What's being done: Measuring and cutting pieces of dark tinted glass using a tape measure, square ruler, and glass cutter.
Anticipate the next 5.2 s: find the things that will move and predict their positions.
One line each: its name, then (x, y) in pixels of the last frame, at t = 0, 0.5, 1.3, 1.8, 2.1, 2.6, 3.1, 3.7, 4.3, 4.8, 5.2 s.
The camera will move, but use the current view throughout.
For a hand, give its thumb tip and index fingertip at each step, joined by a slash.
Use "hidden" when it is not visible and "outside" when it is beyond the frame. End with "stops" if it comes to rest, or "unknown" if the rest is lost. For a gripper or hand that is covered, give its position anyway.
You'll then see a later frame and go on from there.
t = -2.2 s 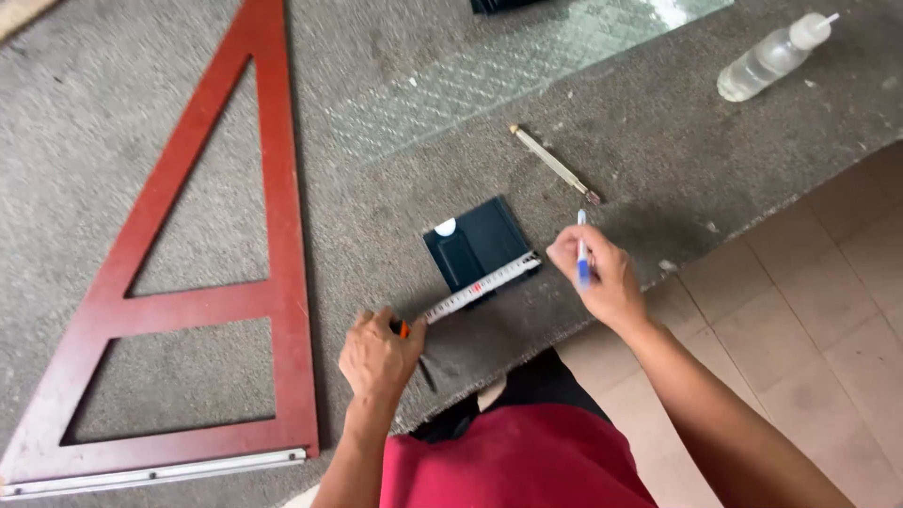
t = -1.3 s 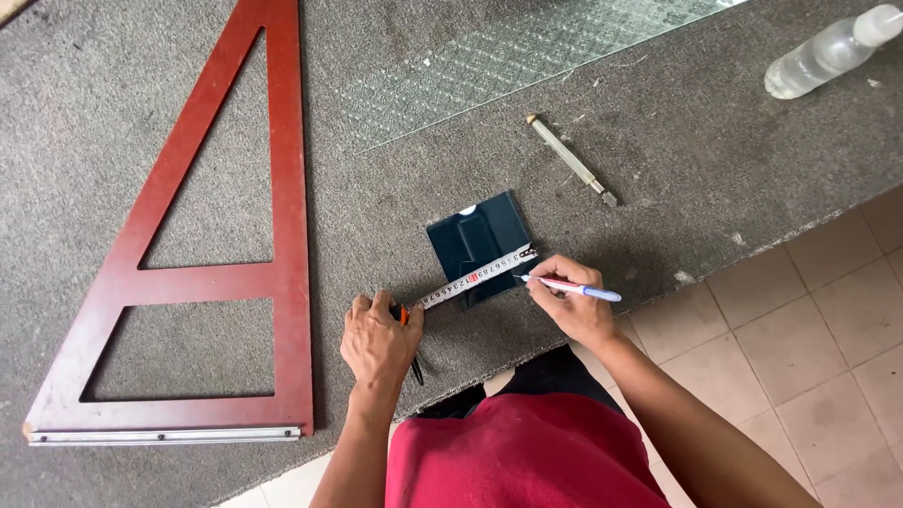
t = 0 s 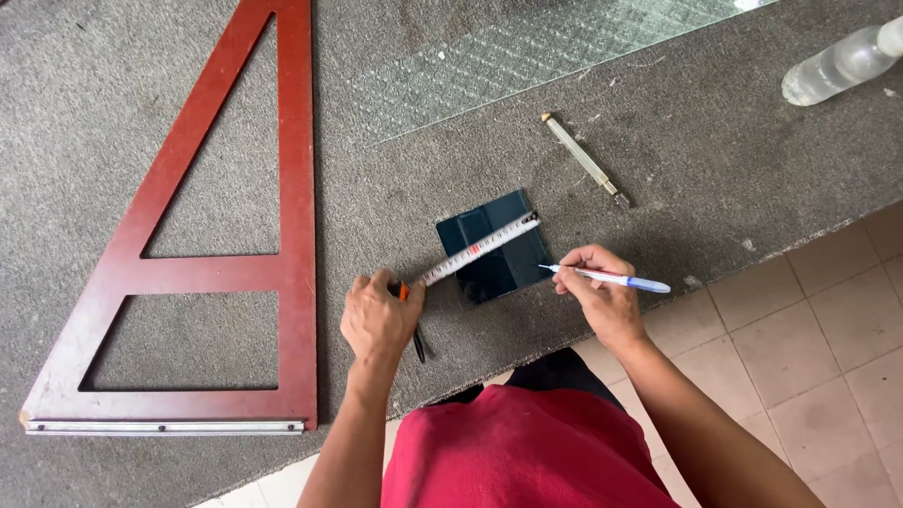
orange and black tape measure: (394, 294) (382, 264) (381, 261) (395, 247) (523, 218) outside stops
white and blue marker pen: (607, 277) (565, 250) (549, 236) (627, 218) (689, 147) (712, 129) stops
metal glass cutter: (586, 159) (586, 159) (586, 159) (586, 159) (586, 159) (590, 144) (588, 191) (581, 301) (569, 305) (569, 300) (596, 279)
large red triangular square ruler: (206, 275) (206, 275) (206, 275) (206, 275) (206, 275) (206, 275) (224, 270) (372, 226) (389, 217) (383, 225) (373, 219)
left hand: (416, 284)/(395, 289) (406, 263)/(380, 260) (406, 260)/(380, 259) (418, 238)/(395, 251) (524, 189)/(513, 219) (529, 154)/(502, 119) (224, 383)/(227, 366) (433, 376)/(425, 329) (451, 364)/(435, 317) (453, 369)/(430, 317) (502, 358)/(470, 276)
right hand: (558, 273)/(558, 268) (527, 244)/(527, 232) (512, 233)/(511, 228) (585, 187)/(577, 183) (686, 168)/(701, 159) (600, 180)/(610, 155) (580, 215)/(582, 223) (554, 317)/(551, 322) (542, 327)/(541, 335) (542, 328)/(540, 332) (568, 283)/(554, 299)

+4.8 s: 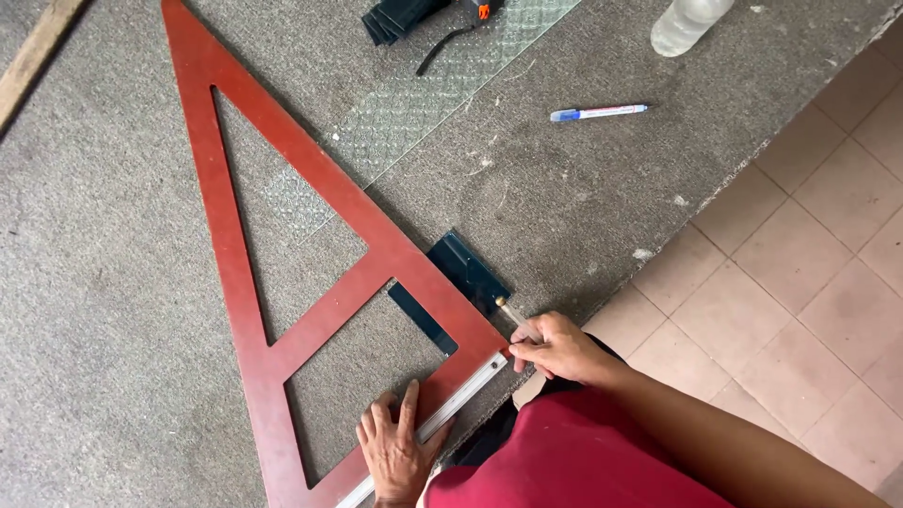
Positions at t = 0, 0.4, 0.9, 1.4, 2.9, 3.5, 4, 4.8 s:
metal glass cutter: (525, 326) (538, 306) (491, 266) (445, 279) (551, 251) (530, 153) stops
large red triangular square ruler: (332, 313) (321, 315) (322, 311) (323, 312) (330, 300) (254, 375) stops
square of dark tinted glass: (450, 292) (450, 292) (450, 292) (450, 292) (450, 292) (437, 295) (514, 336) (548, 366)
left hand: (454, 420)/(412, 381) (493, 394)/(428, 334) (492, 382)/(431, 318) (490, 381)/(428, 316) (480, 383)/(430, 353) (357, 487)/(310, 481) (456, 383)/(429, 362) (562, 295)/(552, 247)
right hand: (517, 353)/(516, 357) (518, 310)/(513, 327) (472, 280)/(465, 265) (422, 278)/(428, 277) (522, 254)/(514, 259) (447, 288)/(458, 254) (542, 330)/(550, 338) (608, 349)/(564, 364)

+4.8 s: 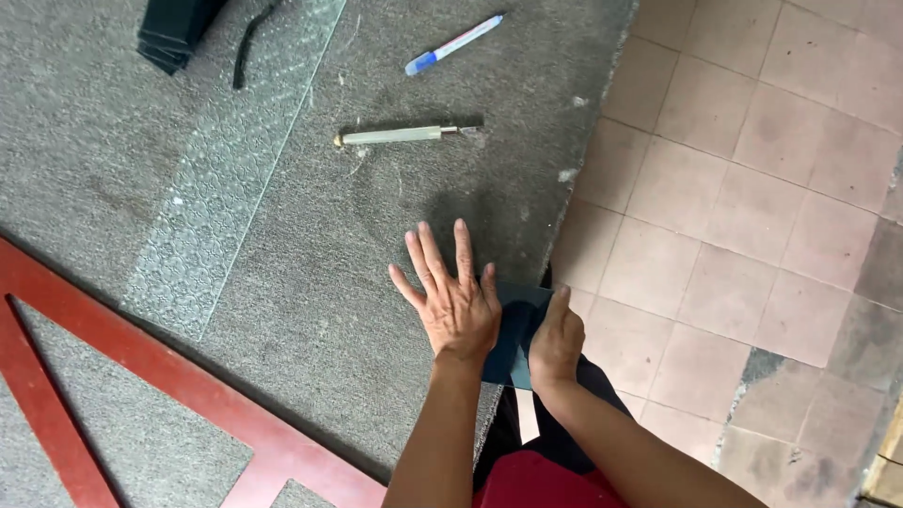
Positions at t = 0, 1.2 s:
square of dark tinted glass: (515, 336) (373, 365)
left hand: (490, 263)/(457, 221) (433, 505)/(344, 505)
right hand: (563, 291)/(531, 325) (544, 330)/(546, 329)

